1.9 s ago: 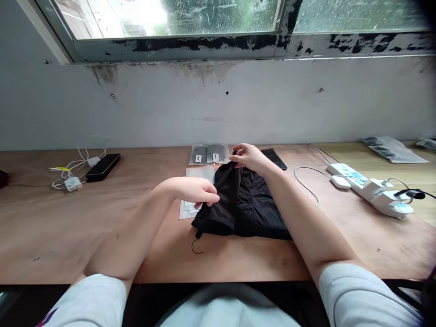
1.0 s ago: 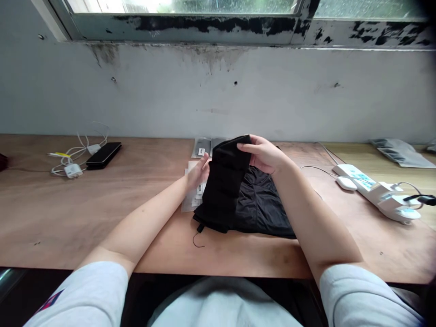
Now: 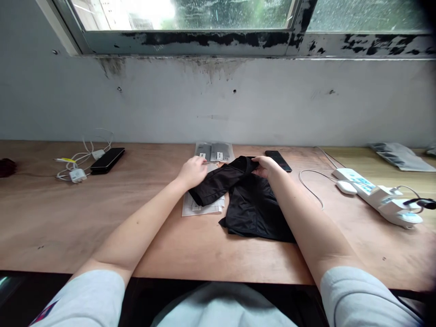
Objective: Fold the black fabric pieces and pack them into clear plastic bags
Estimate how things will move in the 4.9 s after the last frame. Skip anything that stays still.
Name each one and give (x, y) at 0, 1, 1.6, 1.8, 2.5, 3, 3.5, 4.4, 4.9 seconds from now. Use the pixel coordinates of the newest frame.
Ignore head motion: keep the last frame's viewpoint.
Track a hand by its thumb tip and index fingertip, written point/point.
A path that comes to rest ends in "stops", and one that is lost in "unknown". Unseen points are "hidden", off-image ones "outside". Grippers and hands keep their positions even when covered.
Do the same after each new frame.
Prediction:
black fabric piece: (222, 180) (214, 183) (225, 177) (226, 176) (228, 173) (225, 169) (226, 175) (208, 180) (212, 183)
left hand: (209, 170)/(209, 164) (206, 171)/(211, 164) (219, 190)/(225, 180) (220, 189)/(224, 177) (220, 185)/(222, 174) (221, 187)/(222, 175) (221, 181)/(223, 176) (199, 166)/(203, 161) (203, 179)/(210, 170)

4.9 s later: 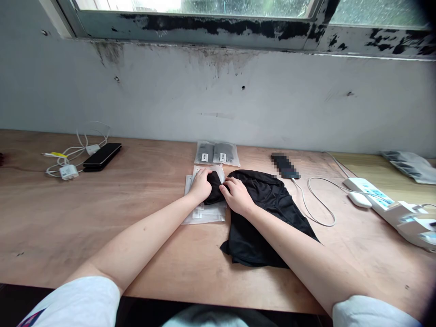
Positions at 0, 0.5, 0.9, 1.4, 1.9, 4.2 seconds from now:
black fabric piece: (214, 187) (218, 189) (226, 180) (227, 185) (238, 180) (229, 202)
clear plastic bag with label: (207, 207) (207, 207) (207, 207) (207, 207) (208, 194) (216, 185)
left hand: (205, 182)/(213, 172) (211, 181)/(217, 169) (217, 176)/(213, 168) (224, 184)/(223, 170) (227, 195)/(220, 186) (226, 187)/(227, 193)
right hand: (220, 186)/(219, 185) (218, 193)/(226, 190) (231, 179)/(236, 182) (230, 178)/(227, 176) (239, 172)/(239, 169) (222, 189)/(220, 180)

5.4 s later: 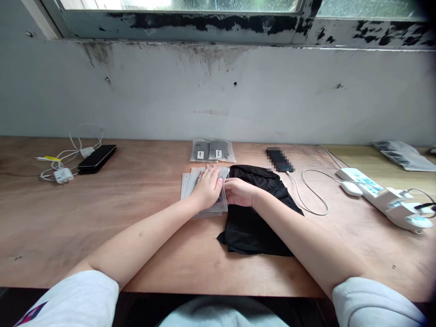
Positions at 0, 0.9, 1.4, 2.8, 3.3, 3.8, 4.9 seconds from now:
black fabric piece: (213, 195) (208, 195) (208, 195) (205, 195) stops
clear plastic bag with label: (210, 193) (208, 193) (207, 194) (205, 194) (204, 194) (204, 194) (202, 196)
left hand: (220, 179)/(220, 169) (222, 189)/(219, 177) (223, 188)/(223, 176) (221, 189)/(221, 177) (219, 188)/(219, 177) (218, 187)/(219, 177) (195, 164)/(198, 162)
right hand: (217, 188)/(216, 187) (228, 176)/(224, 173) (226, 181)/(223, 178) (227, 185)/(220, 186) (227, 201)/(226, 205) (221, 202)/(218, 170) (209, 226)/(200, 191)

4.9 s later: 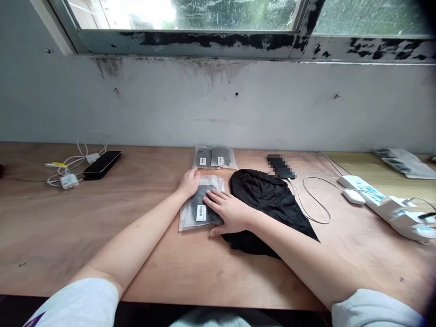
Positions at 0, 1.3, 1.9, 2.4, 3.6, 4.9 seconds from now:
black fabric piece: (206, 204) (242, 152) (239, 158) stops
black fabric piece: (266, 205) (266, 205) (266, 205) (266, 205) (258, 212) (234, 217)
clear plastic bag with label: (205, 203) (242, 152) (239, 158) stops
left hand: (198, 171)/(200, 168) (193, 166)/(201, 174) (215, 188)/(212, 179) (222, 197)/(219, 185) (214, 191)/(204, 179) (206, 214)/(206, 214)
right hand: (212, 233)/(203, 198) (253, 152)/(248, 152) (239, 173)/(242, 163) (238, 168)/(241, 160) (240, 184)/(243, 184) (253, 194)/(243, 179)

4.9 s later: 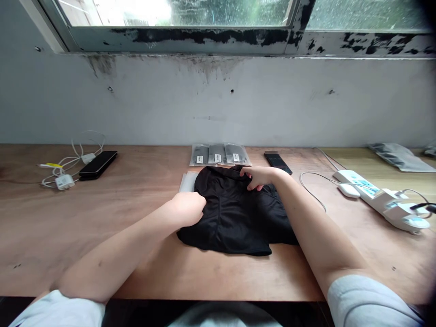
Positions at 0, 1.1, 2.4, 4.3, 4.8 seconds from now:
black fabric piece: (226, 211) (218, 203) (217, 206) (229, 177) (211, 181)
left hand: (203, 211)/(203, 212) (250, 246)/(251, 231) (211, 203)/(208, 196) (215, 192)/(215, 182) (203, 179)/(202, 165)
right hand: (250, 191)/(240, 176) (227, 188)/(219, 179) (228, 171)/(239, 177) (252, 157)/(254, 154) (204, 195)/(206, 178)

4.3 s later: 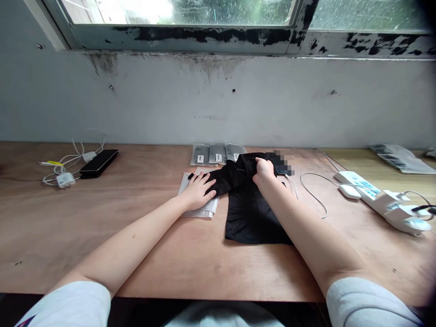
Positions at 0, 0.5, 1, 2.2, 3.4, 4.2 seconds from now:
black fabric piece: (230, 176) (213, 180) (218, 181) (201, 183) (210, 186) (216, 189)
left hand: (215, 192)/(216, 182) (204, 178)/(203, 165) (213, 190)/(212, 178) (193, 171)/(194, 164) (211, 185)/(213, 176) (214, 196)/(212, 175)
right hand: (253, 157)/(255, 154) (205, 195)/(207, 177) (223, 176)/(232, 177) (205, 193)/(198, 180) (210, 184)/(217, 185) (209, 182)/(218, 184)

